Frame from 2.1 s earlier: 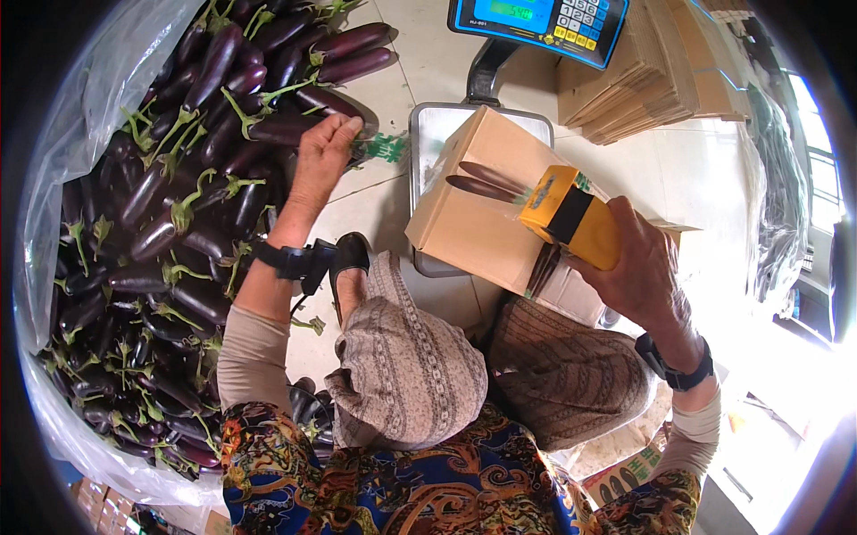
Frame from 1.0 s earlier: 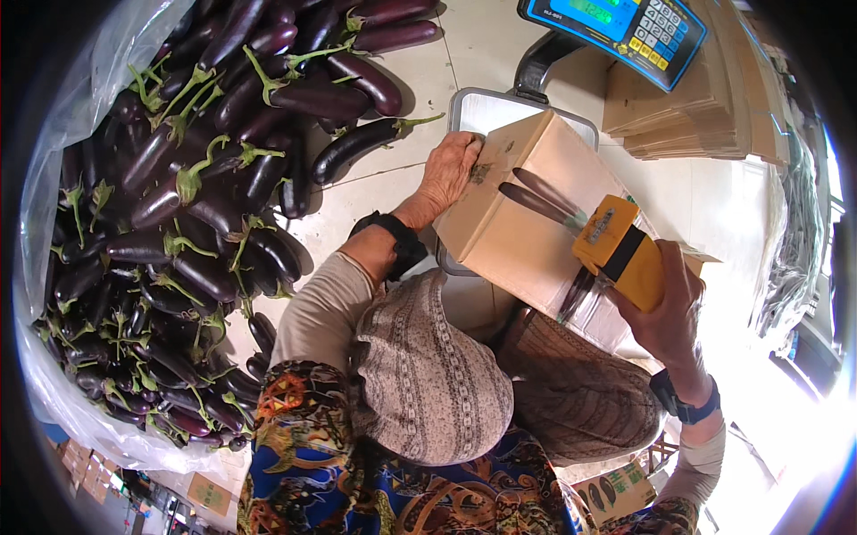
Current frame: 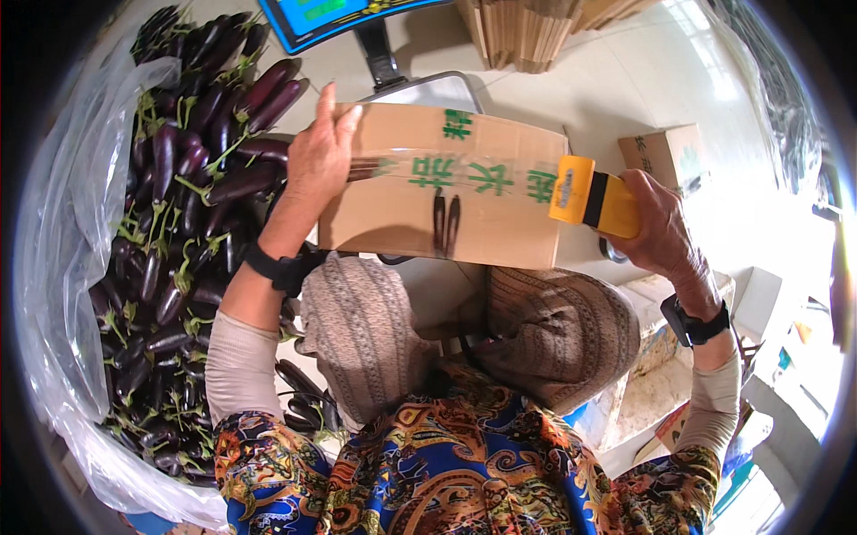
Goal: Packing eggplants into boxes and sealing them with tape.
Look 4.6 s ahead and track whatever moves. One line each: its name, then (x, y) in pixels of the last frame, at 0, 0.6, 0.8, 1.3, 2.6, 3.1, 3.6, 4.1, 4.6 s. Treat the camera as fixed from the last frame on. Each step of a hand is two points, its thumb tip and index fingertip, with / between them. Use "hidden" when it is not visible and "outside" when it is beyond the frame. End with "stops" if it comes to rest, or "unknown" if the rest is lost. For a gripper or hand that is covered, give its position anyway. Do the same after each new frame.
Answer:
cardboard box with eggplant print and green-lettered tape: (442, 185) (456, 186) (457, 186) (452, 188) (488, 201) (576, 196) (719, 185) (712, 174) (713, 184)
yellow tape dispenser: (592, 198) (567, 211) (561, 213) (561, 227) (589, 265) stops
left hand: (356, 113)/(331, 86) (340, 112)/(312, 91) (339, 113)/(317, 94) (329, 111)/(315, 102) (408, 125)/(436, 141) (505, 114)/(510, 134) (708, 170)/(682, 152) (592, 174)/(580, 160) (589, 189)/(581, 178)
right hand: (600, 222)/(617, 184) (562, 235)/(581, 206) (551, 236)/(571, 208) (571, 250)/(582, 227) (578, 205)/(549, 193) (606, 235)/(582, 220) (706, 261)/(711, 265) (699, 219)/(732, 209) (723, 236)/(741, 236)

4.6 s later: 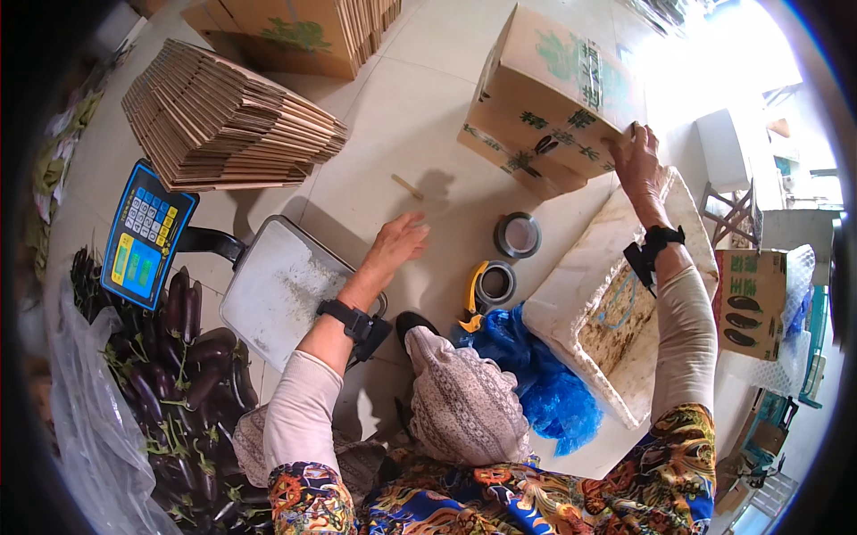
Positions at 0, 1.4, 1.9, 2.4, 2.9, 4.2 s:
cardboard box with eggplant print and green-lettered tape: (560, 100) (540, 101) (547, 108) (582, 113) (558, 101) (558, 101)
left hand: (425, 230)/(423, 217) (448, 217)/(445, 204) (470, 199)/(454, 167) (523, 129)/(507, 81) (494, 163)/(487, 121) (312, 401)/(318, 366)
right hand: (612, 141)/(632, 122) (494, 86)/(484, 67) (627, 117)/(658, 123) (652, 160)/(642, 163) (616, 143)/(637, 128) (271, 68)/(297, 66)

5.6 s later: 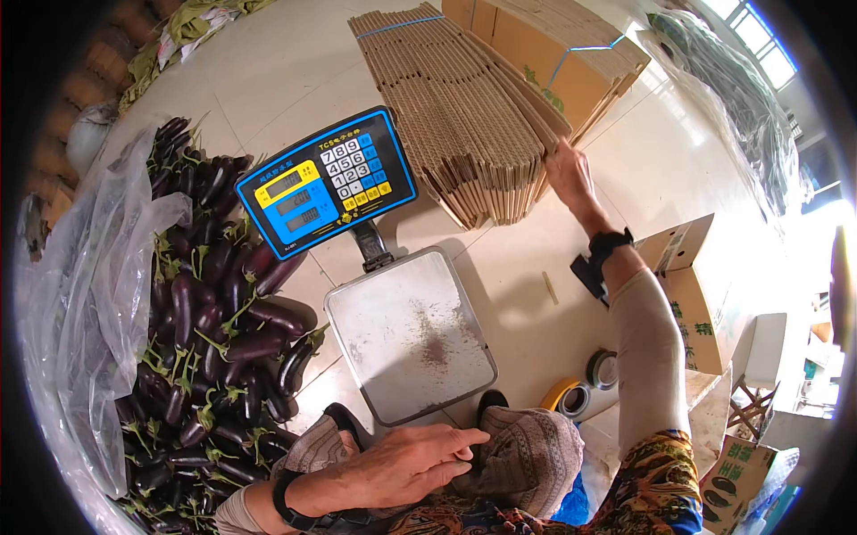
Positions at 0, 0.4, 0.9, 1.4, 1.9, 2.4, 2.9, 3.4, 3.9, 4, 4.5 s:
plain-bottomed cardboard box with green logo: (520, 94) (525, 81) (550, 136) (548, 125) (542, 105) (538, 108) (586, 298) (634, 332) (561, 372) (493, 386) (390, 442)
left hand: (469, 468)/(489, 435) (474, 462)/(491, 431) (488, 360)/(494, 337) (576, 199)/(560, 183) (564, 168)/(565, 163) (549, 214)/(546, 212) (607, 416)/(607, 409) (508, 427)/(509, 415) (409, 507)/(415, 472) (405, 518)/(409, 476) (276, 343)/(248, 271)
right hand: (550, 151)/(552, 147) (550, 147)/(556, 146) (560, 199)/(569, 203) (558, 222)/(547, 194) (570, 205)/(569, 184) (569, 156)/(554, 130) (559, 236)/(559, 214) (672, 367)/(673, 344) (654, 439)/(665, 389) (614, 435)/(623, 369) (398, 438)/(383, 400)

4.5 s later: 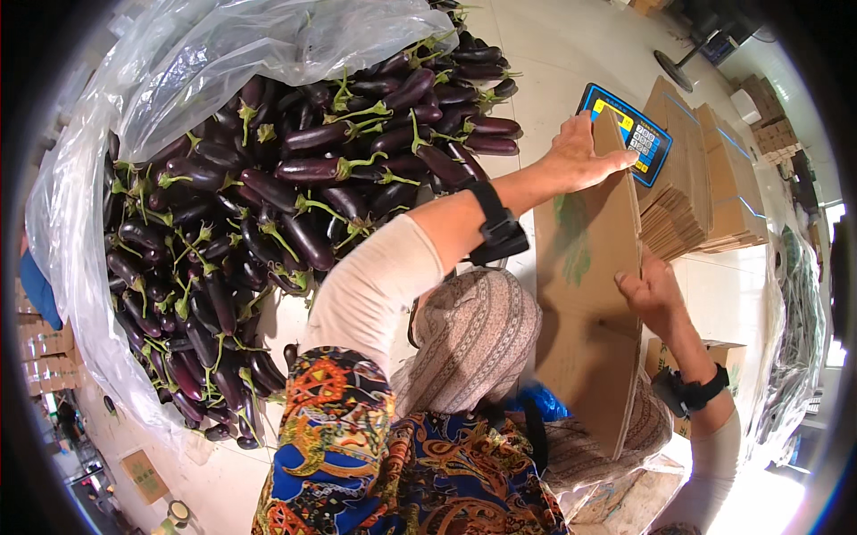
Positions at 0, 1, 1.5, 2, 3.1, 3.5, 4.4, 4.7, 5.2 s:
plain-bottomed cardboard box with green logo: (593, 281) (627, 283) (632, 325) (632, 310) (630, 295) (620, 295) stops
left hand: (635, 165)/(596, 124) (583, 163)/(587, 138) (604, 270)/(580, 253) (569, 278)/(553, 265) (612, 215)/(608, 199) (607, 221)/(601, 199) (603, 228)/(592, 205) stops
right hand: (625, 272)/(622, 247) (681, 231)/(681, 232) (654, 212)/(654, 207) (685, 241)/(679, 218) (639, 299)/(640, 277) (750, 454)/(760, 440) (746, 482)/(758, 463) (753, 475)/(766, 452) (753, 494)/(767, 465)

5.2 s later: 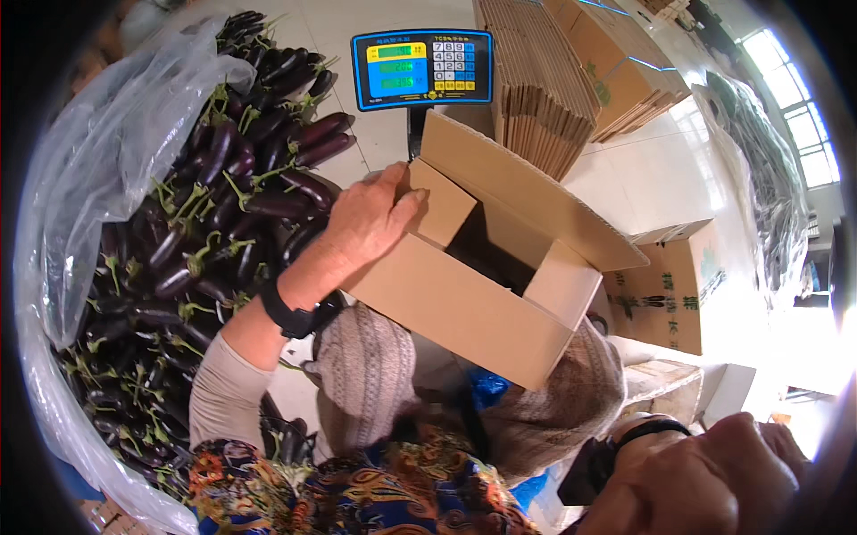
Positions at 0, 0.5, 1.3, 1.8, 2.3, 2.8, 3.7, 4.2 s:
plain-bottomed cardboard box with green logo: (482, 257) (476, 257) (446, 257) (449, 262) (449, 258) (447, 256) (431, 237) (435, 241)
left hand: (417, 195)/(404, 174) (420, 185)/(404, 171) (301, 242)/(319, 243) (328, 372)/(330, 367) (335, 358)/(338, 352) (400, 168)/(407, 149) (358, 147)/(364, 138) (357, 144)/(348, 137)
right hand: outside (693, 262)/(677, 211) (521, 281)/(519, 241) (532, 288)/(534, 242) (530, 286)/(525, 252) (522, 286)/(516, 258) (516, 211)/(535, 188) (502, 227)/(503, 205)

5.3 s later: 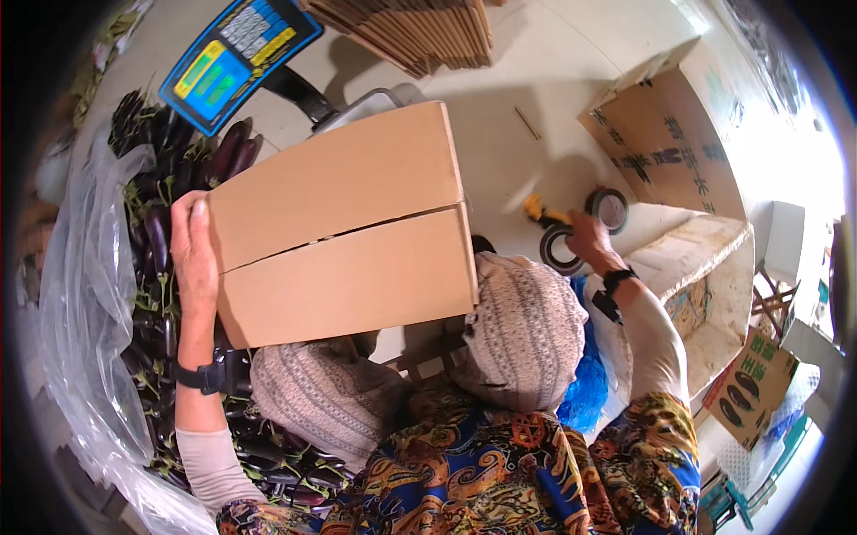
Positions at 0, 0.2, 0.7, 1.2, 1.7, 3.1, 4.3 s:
yellow tape dispenser: (556, 234) (603, 162) (86, 286) (414, 144) (259, 237) (145, 341) (118, 362)
plain-bottomed cardboard box with green logo: (341, 230) (342, 229) (337, 224) (344, 226) (341, 228) (254, 313) (254, 313)
left hand: (199, 202)/(206, 196) (200, 204)/(208, 198) (213, 194)/(216, 191) (217, 193)/(218, 183) (220, 189)/(217, 183) (205, 234)/(229, 249) (182, 267)/(195, 281)
right hand: (573, 235)/(572, 216) (599, 179)/(615, 145) (513, 118)/(524, 35) (515, 131)/(559, 89) (468, 165)/(529, 93) (319, 263)/(300, 174) (271, 303)/(226, 210)

